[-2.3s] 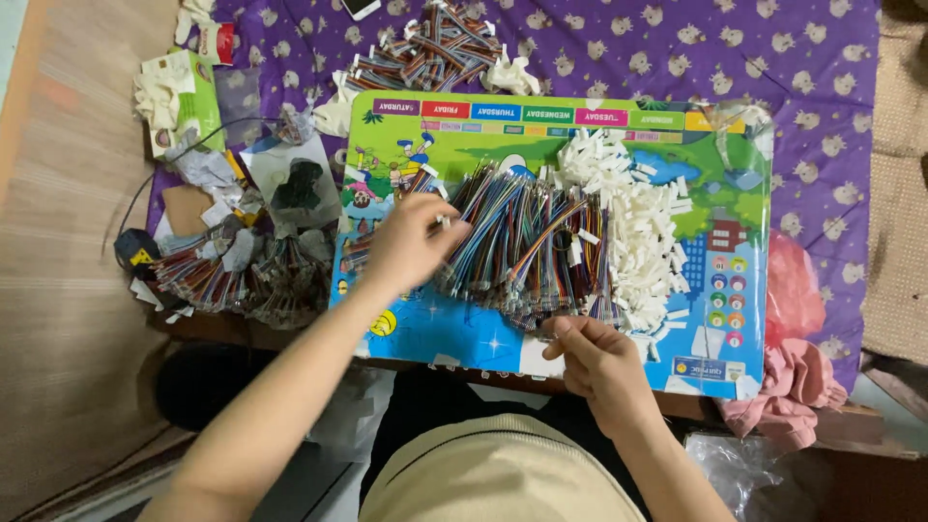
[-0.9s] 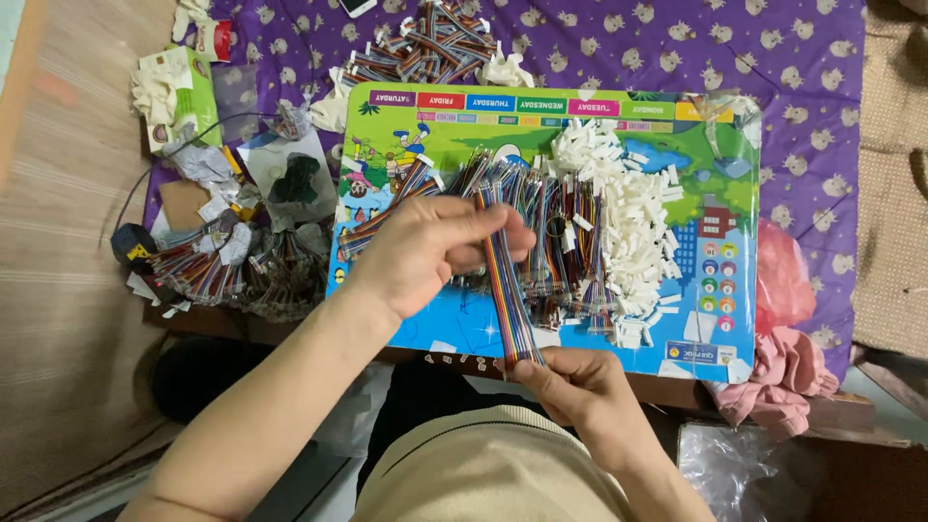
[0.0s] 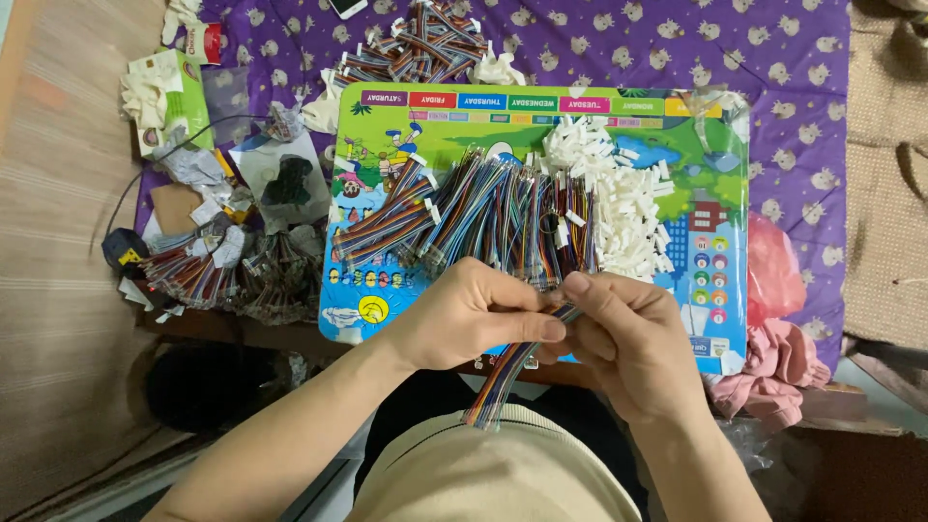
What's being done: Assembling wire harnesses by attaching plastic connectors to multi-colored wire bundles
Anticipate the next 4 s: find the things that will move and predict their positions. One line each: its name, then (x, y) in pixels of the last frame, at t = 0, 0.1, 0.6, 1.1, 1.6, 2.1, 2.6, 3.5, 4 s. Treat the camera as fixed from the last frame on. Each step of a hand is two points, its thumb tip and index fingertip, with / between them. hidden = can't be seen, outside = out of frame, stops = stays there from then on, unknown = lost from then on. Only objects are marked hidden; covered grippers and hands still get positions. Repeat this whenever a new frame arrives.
multicolored wire bundle: (508, 362) (507, 365) (504, 368) (541, 313) (544, 303) (496, 326) (479, 329) (464, 340) (452, 346)
white plastic connector: hidden hidden hidden hidden hidden (577, 317) (552, 293) (554, 328) (558, 335)
left hand: (554, 327)/(555, 335) (556, 327)/(556, 335) (556, 320)/(558, 339) (548, 300)/(553, 325) (549, 301)/(555, 322) (542, 297)/(549, 311) (535, 318)/(535, 339) (532, 344)/(533, 355) (532, 351)/(522, 366)
right hand: (569, 273)/(559, 311) (571, 274)/(558, 315) (560, 279)/(531, 283) (573, 260)/(551, 260) (572, 268)/(550, 269) (586, 306)/(566, 268) (558, 311)/(547, 277) (556, 339)/(546, 329) (564, 345)/(552, 329)

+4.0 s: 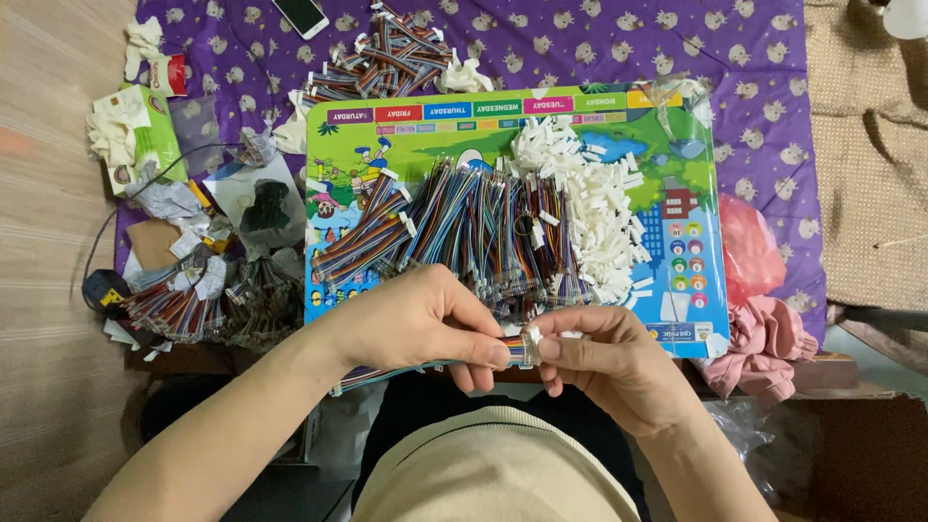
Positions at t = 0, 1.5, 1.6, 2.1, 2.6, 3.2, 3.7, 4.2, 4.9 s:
multicolored wire bundle: (428, 365) (434, 350) (432, 349) (449, 327) (446, 336) (362, 226) stops
multicolored wire bundle: hidden hidden hidden hidden hidden (527, 243) (529, 263) (570, 265) (541, 267)
white plastic connector: (532, 344) (512, 338) (509, 339) (519, 320) (495, 328) (374, 185) stops
left hand: (509, 361)/(501, 377) (493, 346)/(478, 372) (493, 345)/(471, 374) (500, 338)/(481, 353) (490, 348)/(477, 366) (513, 274)/(505, 267) (523, 326)/(541, 326) (483, 256)/(510, 264) (564, 325)/(572, 329)
right hand: (543, 350)/(530, 335) (510, 348)/(512, 353) (509, 347)/(511, 348) (522, 329)/(521, 324) (499, 340)/(497, 338) (557, 286)/(544, 279) (534, 325)/(547, 350) (581, 331)/(571, 329) (541, 362)/(567, 390)

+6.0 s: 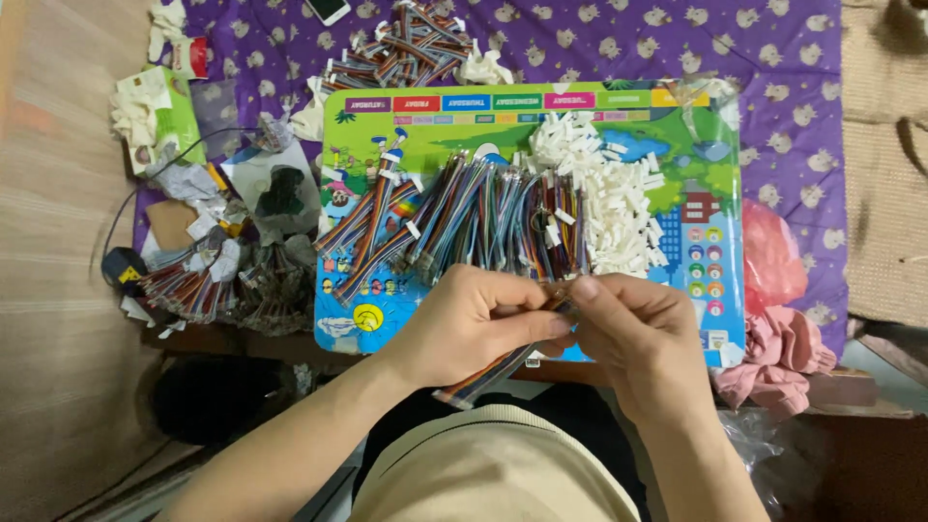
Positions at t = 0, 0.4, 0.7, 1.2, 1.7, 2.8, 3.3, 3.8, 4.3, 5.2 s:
multicolored wire bundle: (508, 360) (509, 355) (513, 360) (505, 356) (477, 364) (462, 362) (461, 347) (453, 353) (427, 354) (452, 346)
white plastic connector: hidden hidden hidden hidden (562, 316) (531, 325) (560, 327) (557, 349) (530, 339) (558, 330)
left hand: (566, 327)/(537, 349) (563, 320)/(552, 341) (565, 325)/(535, 354) (556, 321)/(569, 318) (530, 365)/(537, 372) (525, 357)/(529, 370) (537, 341)/(524, 358) (533, 364)/(518, 378) (506, 362)/(488, 374) (540, 348)/(526, 360)
right hand: (583, 286)/(587, 329) (596, 279)/(620, 352) (585, 285)/(614, 343) (570, 288)/(541, 290) (561, 326)/(553, 312) (544, 341)/(529, 330) (573, 335)/(560, 322) (569, 361)/(554, 348) (543, 348)/(531, 335) (569, 338)/(558, 326)

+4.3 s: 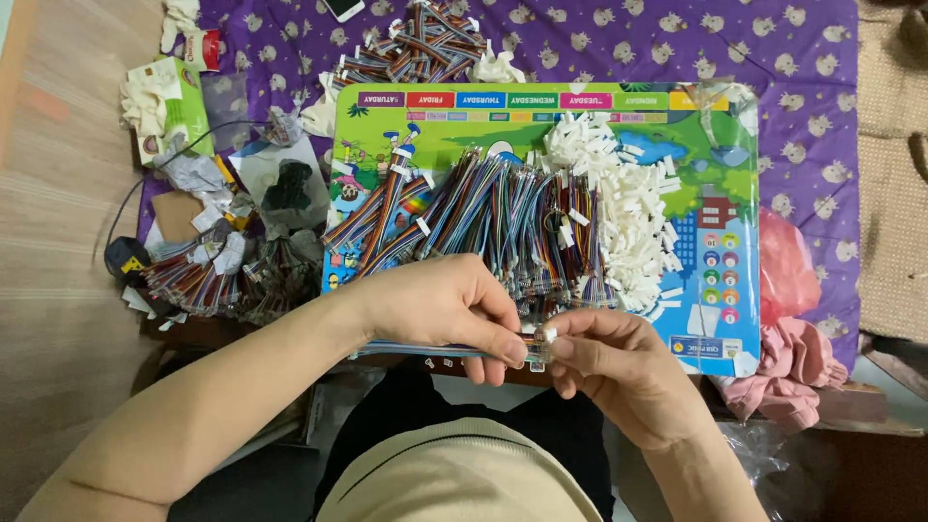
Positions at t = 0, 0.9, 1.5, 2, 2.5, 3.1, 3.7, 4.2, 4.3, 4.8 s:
multicolored wire bundle: (442, 349) (475, 341) (456, 338) (455, 355) (479, 351) (489, 309) (499, 321) (508, 316) (510, 316) (371, 245)
white plastic connector: (548, 338) (587, 328) (570, 327) (563, 345) (573, 337) (542, 304) (558, 312) (559, 317) (552, 312) (390, 193)
left hand: (526, 360)/(506, 371) (562, 346)/(546, 359) (543, 344)/(522, 354) (545, 361)/(524, 371) (551, 340)/(529, 369) (526, 318)/(506, 336) (546, 331)/(533, 353) (541, 324)/(507, 341) (537, 322)/(520, 342) (389, 206)/(398, 212)
right hand: (561, 347)/(549, 334) (589, 338)/(577, 325) (566, 334)/(560, 327) (555, 348)/(551, 346) (559, 343)/(565, 346) (545, 312)/(542, 313) (556, 319)/(554, 327) (553, 322)/(553, 331) (549, 319)/(548, 323) (596, 284)/(590, 288)

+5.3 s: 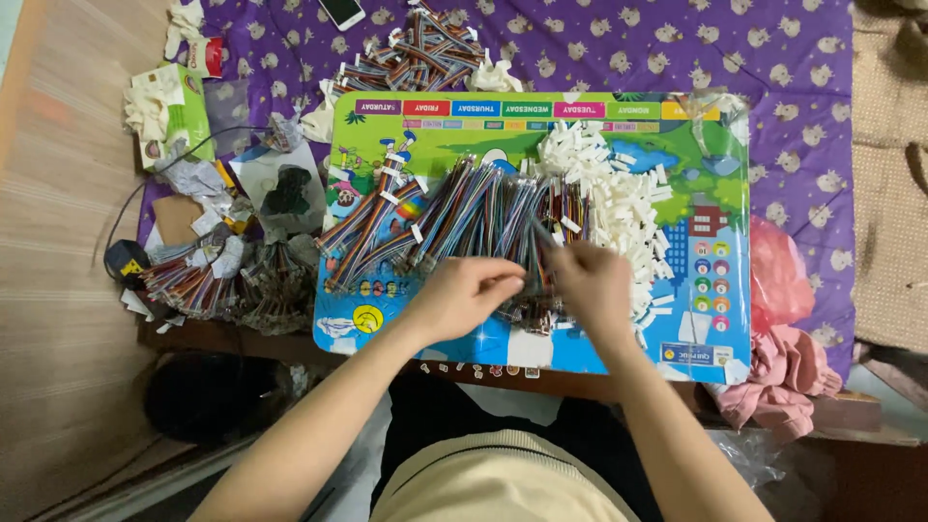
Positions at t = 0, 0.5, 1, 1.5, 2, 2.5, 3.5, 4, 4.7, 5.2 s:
multicolored wire bundle: (547, 249) (561, 267) (580, 254) (577, 287) (579, 264) (568, 287) (506, 366) (516, 381) (479, 365) (486, 377)
left hand: (515, 287)/(529, 284) (537, 255)/(539, 244) (585, 339)/(594, 356) (572, 256)/(593, 252) (596, 321)/(603, 319) (590, 234)/(604, 242) (574, 313)/(572, 326) (579, 320)/(576, 344) (565, 303)/(563, 323) (558, 317)/(564, 329)
right hand: (556, 256)/(545, 266) (576, 320)/(557, 329) (593, 335)/(582, 364) (588, 367)/(600, 402) (564, 349)/(576, 388) (588, 350)/(575, 381) (538, 275)/(532, 278) (563, 284)/(559, 295) (583, 265)/(556, 268) (572, 274)/(544, 279)

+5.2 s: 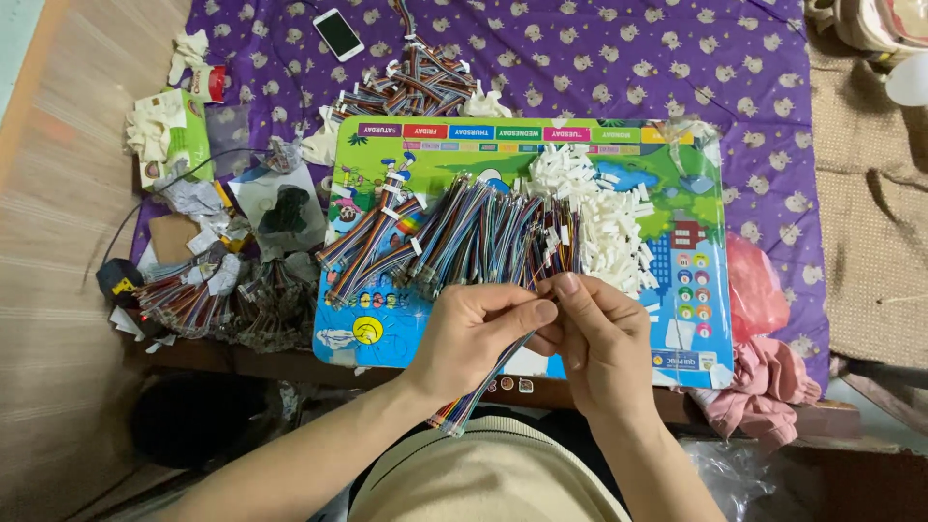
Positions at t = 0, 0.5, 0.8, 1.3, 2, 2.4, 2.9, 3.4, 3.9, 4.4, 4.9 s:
multicolored wire bundle: (490, 370) (478, 349) (474, 357) (468, 373) (444, 376) (439, 377) (441, 376) (460, 366) (458, 347) (470, 356) (463, 343)
white plastic connector: hidden (561, 328) (552, 311) (537, 336) (545, 358) (537, 361) (536, 346) (525, 355) (525, 335) (518, 341) (521, 333)
left hand: (556, 310)/(561, 322) (532, 305)/(543, 310) (532, 326)/(543, 333) (534, 355)/(540, 368) (529, 368)/(529, 381) (524, 373)/(510, 387) (526, 362)/(511, 380) (511, 360)/(485, 381) (508, 328)/(493, 343) (512, 333)/(476, 344) (499, 349)/(478, 371)
right hand: (566, 274)/(540, 280) (564, 334)/(561, 276) (547, 320)/(538, 290) (548, 349)/(534, 320) (554, 364)/(538, 346) (548, 368)/(532, 352) (539, 351)/(538, 350) (522, 364)/(519, 363) (525, 340)/(520, 346) (518, 345)/(517, 351) (522, 340)/(521, 337)

